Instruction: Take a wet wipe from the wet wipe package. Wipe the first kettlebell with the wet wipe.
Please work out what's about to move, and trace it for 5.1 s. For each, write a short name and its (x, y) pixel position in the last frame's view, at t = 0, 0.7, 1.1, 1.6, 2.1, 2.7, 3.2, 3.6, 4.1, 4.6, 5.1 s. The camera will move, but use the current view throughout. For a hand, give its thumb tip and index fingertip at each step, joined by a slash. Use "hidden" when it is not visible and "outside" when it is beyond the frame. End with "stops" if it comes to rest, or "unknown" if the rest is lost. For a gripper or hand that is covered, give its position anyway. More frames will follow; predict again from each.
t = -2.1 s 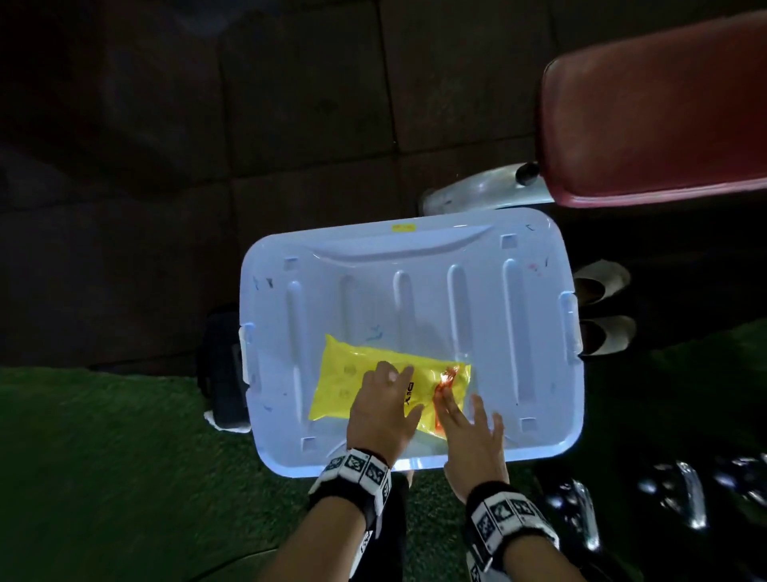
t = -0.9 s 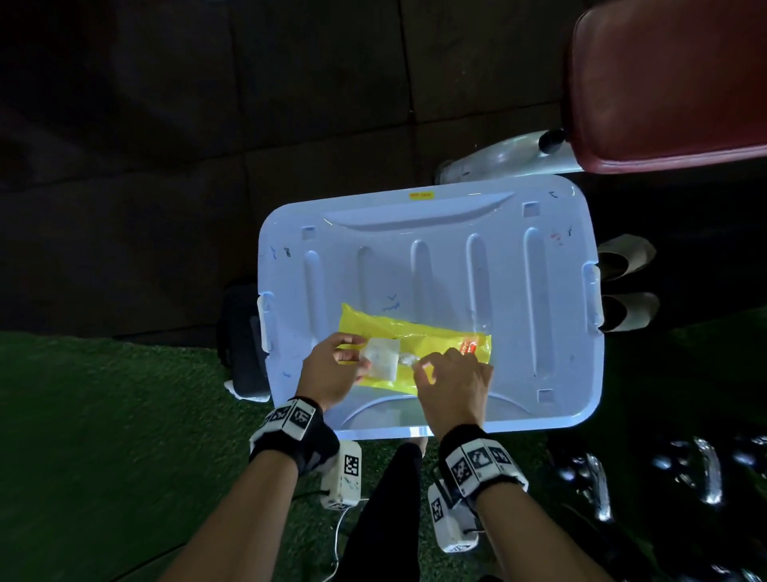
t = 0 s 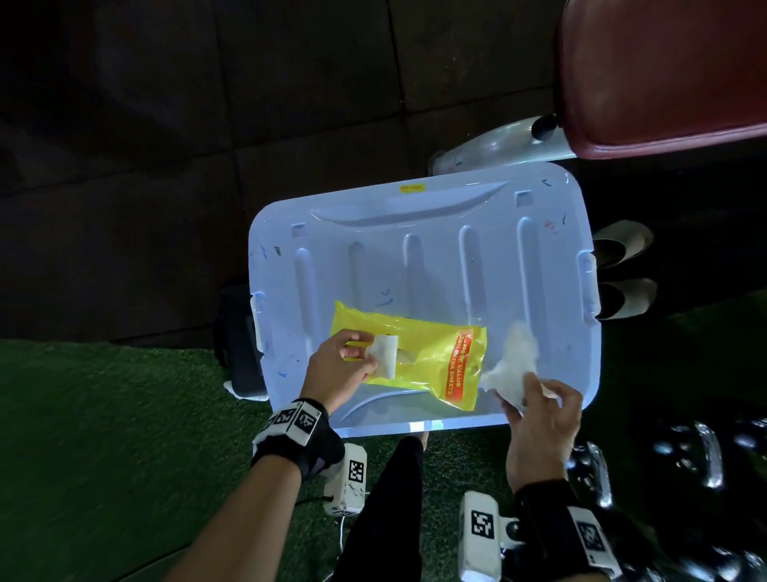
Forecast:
yellow wet wipe package: (409, 354) (400, 353) (403, 326) (403, 326) hidden hidden hidden hidden hidden hidden hidden
white wet wipe: (513, 366) (509, 371) (614, 508) (649, 554) (639, 527) (606, 490) (606, 495) (606, 506) (569, 488) (559, 478) (592, 459)
small black kettlebell with chrome handle: (587, 470) (587, 470) (587, 470) (587, 470) (584, 469) (584, 454) (582, 462) (582, 469) (580, 468) (588, 468) (582, 468)
left hand: (371, 364)/(374, 345) (444, 409)/(435, 340) (504, 446)/(508, 399) (551, 465)/(560, 443) (579, 472)/(579, 444) (576, 457)/(575, 443) (579, 468)/(576, 445) (582, 474)/(577, 445) (580, 472)/(570, 443) (561, 466)/(559, 480) (588, 463)/(598, 456)
right hand: (528, 373)/(540, 382) (505, 385)/(507, 362) (621, 511)/(631, 508) (667, 563)/(668, 553) (633, 521)/(656, 524) (605, 488)/(619, 487) (607, 500)/(615, 494) (611, 512)/(617, 504) (585, 490)/(587, 487) (557, 480)/(565, 487) (576, 479)/(594, 486)

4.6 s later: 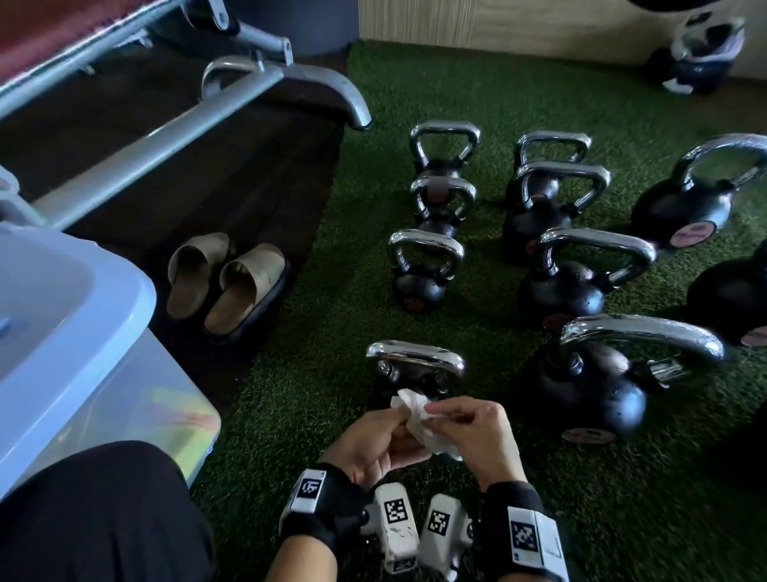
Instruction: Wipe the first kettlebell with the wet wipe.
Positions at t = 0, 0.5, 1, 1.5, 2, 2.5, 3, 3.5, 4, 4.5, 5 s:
white wet wipe: (422, 420) (360, 347) (393, 340) (354, 362) (366, 355) (394, 347) (404, 329) (405, 382) (398, 406) (390, 344) (420, 340)
small black kettlebell with chrome handle: (412, 370) (412, 379) (427, 377) (414, 379) stops
left hand: (407, 409)/(428, 423) (364, 355)/(358, 338) (379, 368)/(396, 333) (364, 368)/(375, 369) (381, 359)/(381, 362) (401, 347)/(404, 344) (403, 335)/(407, 325) (403, 386)/(407, 374) (403, 409)/(405, 397) (383, 355)/(385, 339) (374, 367)/(391, 334)
right hand: (424, 425)/(427, 415) (439, 396)/(457, 377) (424, 386)/(431, 399) (425, 386)/(430, 388) (427, 416)/(436, 400) (414, 380)/(427, 360) (415, 381)/(430, 363) (411, 381)/(425, 363) (407, 388)/(423, 365) (441, 346)/(443, 330) (429, 352)/(431, 335)

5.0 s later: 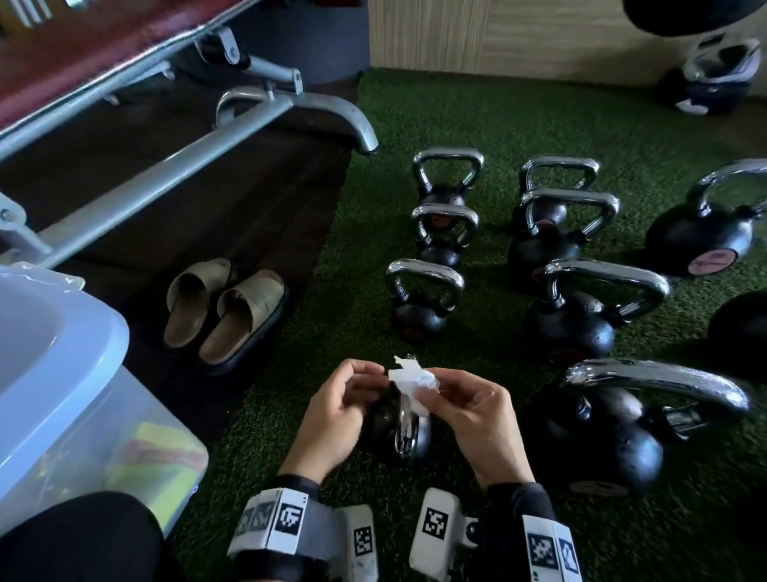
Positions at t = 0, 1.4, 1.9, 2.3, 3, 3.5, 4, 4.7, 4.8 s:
white wet wipe: (411, 382) (417, 373) (410, 394) (400, 434) (401, 444) (400, 436) (407, 411) (422, 377) (421, 374)
small black kettlebell with chrome handle: (403, 422) (403, 410) (402, 406) (399, 400) (396, 408) (397, 409) stops
left hand: (364, 408)/(382, 374) (416, 455)/(414, 366) (412, 450)/(423, 398) (405, 450)/(406, 398) (399, 456)/(408, 419) (400, 464)/(409, 414) (400, 460)/(421, 405) (398, 462)/(416, 381) (398, 461)/(416, 382)
right hand: (420, 396)/(423, 376) (418, 378)/(411, 365) (412, 401)/(413, 391) (400, 432)/(402, 424) (394, 424)/(384, 430) (393, 438)/(382, 436) (397, 420)/(394, 409) (416, 385)/(422, 385) (416, 384)/(421, 383)

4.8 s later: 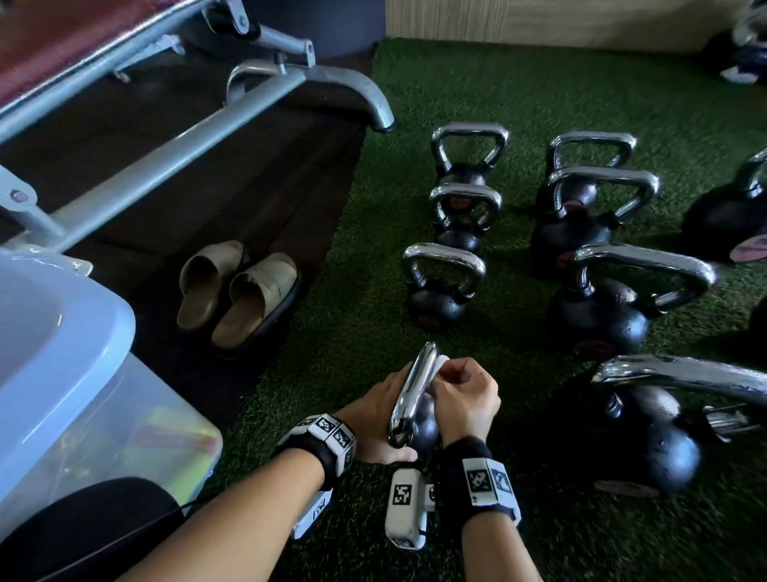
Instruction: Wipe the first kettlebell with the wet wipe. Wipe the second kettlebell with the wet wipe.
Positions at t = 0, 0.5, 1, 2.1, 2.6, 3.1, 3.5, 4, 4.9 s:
white wet wipe: (439, 365) (438, 368) (424, 427) (499, 342) (500, 244) (473, 227) (453, 252) (476, 261) (496, 241)
small black kettlebell with chrome handle: (416, 406) (419, 402) (414, 393) (416, 390) (416, 390) (416, 390) hidden hidden hidden
small black kettlebell with chrome handle: (441, 287) (441, 287) (441, 287) (441, 287) (441, 287) (441, 287) (433, 281) (436, 277) (444, 250)
left hand: (413, 453)/(434, 373) (417, 454)/(428, 369) (406, 360)/(454, 337) (350, 364)/(379, 342) (384, 277)/(393, 273) (412, 299)/(407, 263) (433, 307)/(437, 285) (434, 305)/(436, 279) (419, 263)/(408, 274)
right hand: (434, 375)/(439, 374) (433, 371)/(440, 374) (397, 433)/(400, 432) (494, 339)/(495, 324) (503, 236)/(502, 223) (472, 223)/(477, 212) (459, 251)/(449, 243) (484, 263)/(471, 246) (502, 240)/(509, 235)

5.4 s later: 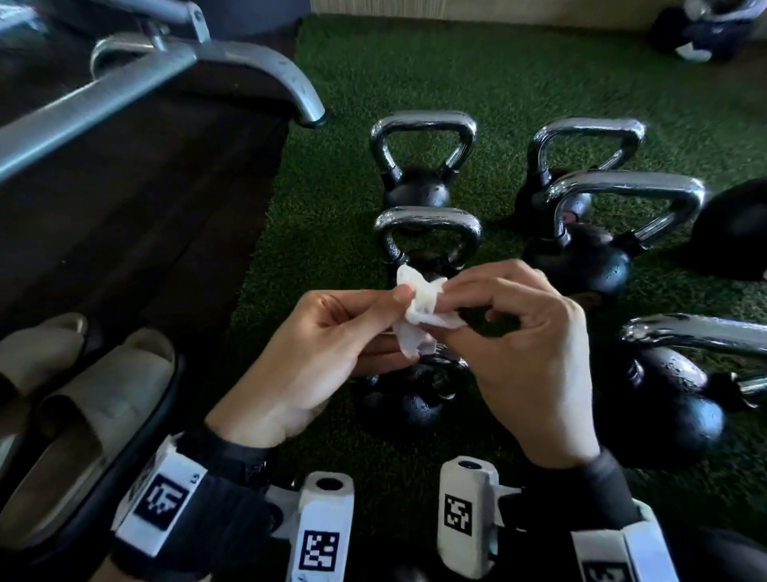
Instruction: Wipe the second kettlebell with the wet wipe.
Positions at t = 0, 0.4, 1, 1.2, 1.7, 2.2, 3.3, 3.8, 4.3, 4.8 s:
white wet wipe: (421, 310) (383, 305) (363, 327) (344, 332) (337, 373) (389, 313) (392, 354) (379, 415) (359, 349) (399, 317)
small black kettlebell with chrome handle: (405, 396) (405, 396) (409, 383) (409, 381) (407, 377) (397, 366) (407, 372) (407, 371) (392, 376) (392, 376)
left hand: (402, 300)/(426, 323) (387, 321)/(388, 313) (357, 342)/(373, 310) (333, 345)/(344, 309) (354, 386)/(363, 385) (389, 322)/(397, 300) (386, 366)/(396, 343) (381, 427)/(390, 401) (353, 370)/(350, 353) (390, 323)/(384, 308)
right hand: (417, 313)/(432, 307) (494, 380)/(493, 346) (422, 399)/(437, 393) (424, 401)/(436, 395) (427, 399)/(435, 392) (417, 420)/(404, 403) (402, 389)/(410, 346) (402, 391)/(411, 349) (441, 349)/(441, 316) (404, 346)/(408, 317)

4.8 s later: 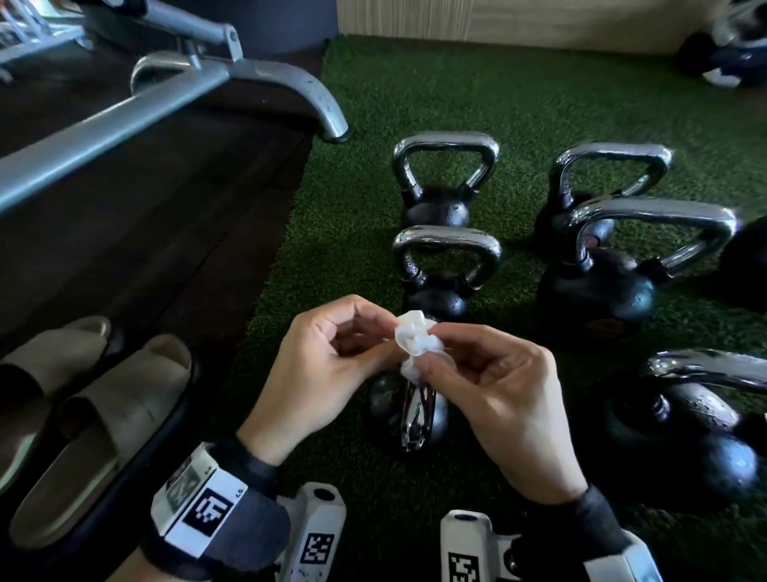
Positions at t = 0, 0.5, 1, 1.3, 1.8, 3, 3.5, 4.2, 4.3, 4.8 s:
white wet wipe: (417, 340) (443, 358) (439, 329) (430, 311) (406, 330) (390, 370) (386, 357) (429, 335) (428, 338) (443, 363)
small black kettlebell with chrome handle: (410, 406) (420, 393) (414, 378) (408, 373) (400, 361) (394, 364) (395, 367) (404, 378) (405, 380) (408, 391)
left hand: (407, 346)/(402, 330) (444, 457)/(412, 348) (435, 443)/(423, 343) (424, 439)/(420, 352) (419, 414)/(419, 351) (399, 422)/(405, 381) (408, 431)/(411, 382) (407, 441)/(421, 341) (411, 444)/(417, 338) (414, 453)/(406, 346)
right hand: (421, 369)/(426, 339) (427, 362)/(435, 345) (435, 334)/(440, 316) (440, 324)/(434, 303) (415, 342)/(406, 320) (385, 367)/(372, 374) (381, 381)/(400, 359) (424, 344)/(438, 347) (424, 347)/(433, 344) (427, 360)/(451, 360)

